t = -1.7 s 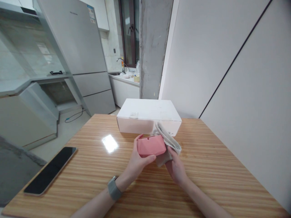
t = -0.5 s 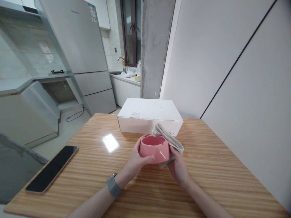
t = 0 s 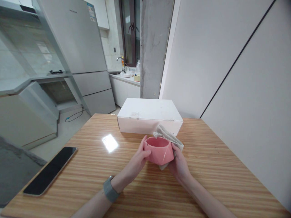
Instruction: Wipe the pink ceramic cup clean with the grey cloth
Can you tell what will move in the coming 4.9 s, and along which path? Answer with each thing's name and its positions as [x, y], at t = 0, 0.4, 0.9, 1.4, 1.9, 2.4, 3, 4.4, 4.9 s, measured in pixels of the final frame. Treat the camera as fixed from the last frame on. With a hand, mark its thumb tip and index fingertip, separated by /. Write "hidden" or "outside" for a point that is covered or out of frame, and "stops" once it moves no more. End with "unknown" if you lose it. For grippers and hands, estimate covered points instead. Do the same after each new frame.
pink ceramic cup: [159, 151] [158, 153] [152, 148] [154, 147] [158, 152] [150, 148] [161, 157] [158, 158] [155, 158]
left hand: [151, 148]/[148, 135] [153, 158]/[150, 135] [149, 148]/[143, 136] [143, 141]/[143, 136] [155, 155]/[150, 136] [152, 149]/[141, 134] [161, 168]/[152, 136] [160, 162]/[154, 141] [156, 152]/[148, 138]
right hand: [171, 141]/[164, 138] [171, 140]/[162, 138] [168, 146]/[162, 140] [170, 141]/[162, 137] [173, 138]/[162, 138] [172, 142]/[163, 138] [176, 138]/[167, 138] [171, 141]/[161, 139] [168, 145]/[159, 140]

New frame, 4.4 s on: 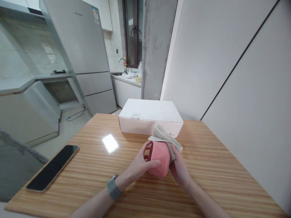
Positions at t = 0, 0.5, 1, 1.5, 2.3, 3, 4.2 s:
pink ceramic cup: [158, 159] [155, 158] [158, 156] [158, 158] [158, 156] [156, 149] [152, 148]
left hand: [160, 162]/[154, 142] [156, 153]/[149, 138] [166, 175]/[155, 140] [164, 171]/[153, 140] [164, 171]/[153, 139] [157, 159]/[148, 138] [157, 159]/[147, 137]
right hand: [171, 142]/[162, 139] [167, 146]/[159, 141] [172, 142]/[162, 139] [170, 149]/[160, 145] [169, 141]/[160, 140] [167, 143]/[159, 139] [166, 153]/[160, 148]

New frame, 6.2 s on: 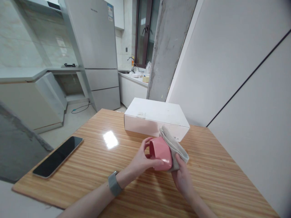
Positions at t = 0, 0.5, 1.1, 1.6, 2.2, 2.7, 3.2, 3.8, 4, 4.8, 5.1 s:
pink ceramic cup: [161, 154] [156, 151] [152, 146] [160, 158] [153, 153] [152, 148] [155, 151] [154, 148] [154, 147] [158, 152] [156, 152]
folded grey cloth: [175, 149] [173, 150] [170, 152] [173, 148] [165, 157] [169, 150] [168, 152] [171, 153] [173, 152] [171, 149] [170, 152]
left hand: [164, 163]/[154, 139] [155, 150]/[155, 140] [146, 140]/[156, 143] [158, 156]/[159, 147] [152, 146]/[158, 144] [146, 140]/[157, 145] [153, 147]/[154, 142] [153, 146]/[151, 141] [151, 144]/[151, 141] [164, 164]/[152, 138] [162, 165]/[153, 136]

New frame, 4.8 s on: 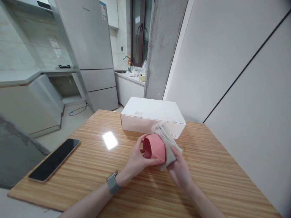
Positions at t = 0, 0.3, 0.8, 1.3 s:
pink ceramic cup: [154, 149] [152, 149] [146, 142] [159, 150]
folded grey cloth: [168, 145] [167, 149] [182, 160] [202, 189]
left hand: [161, 160]/[149, 136] [158, 162]/[149, 134] [151, 152]/[141, 129] [165, 162]/[156, 136]
right hand: [171, 145]/[162, 141] [174, 142]/[166, 140] [188, 151]/[180, 150] [206, 175]/[212, 173]

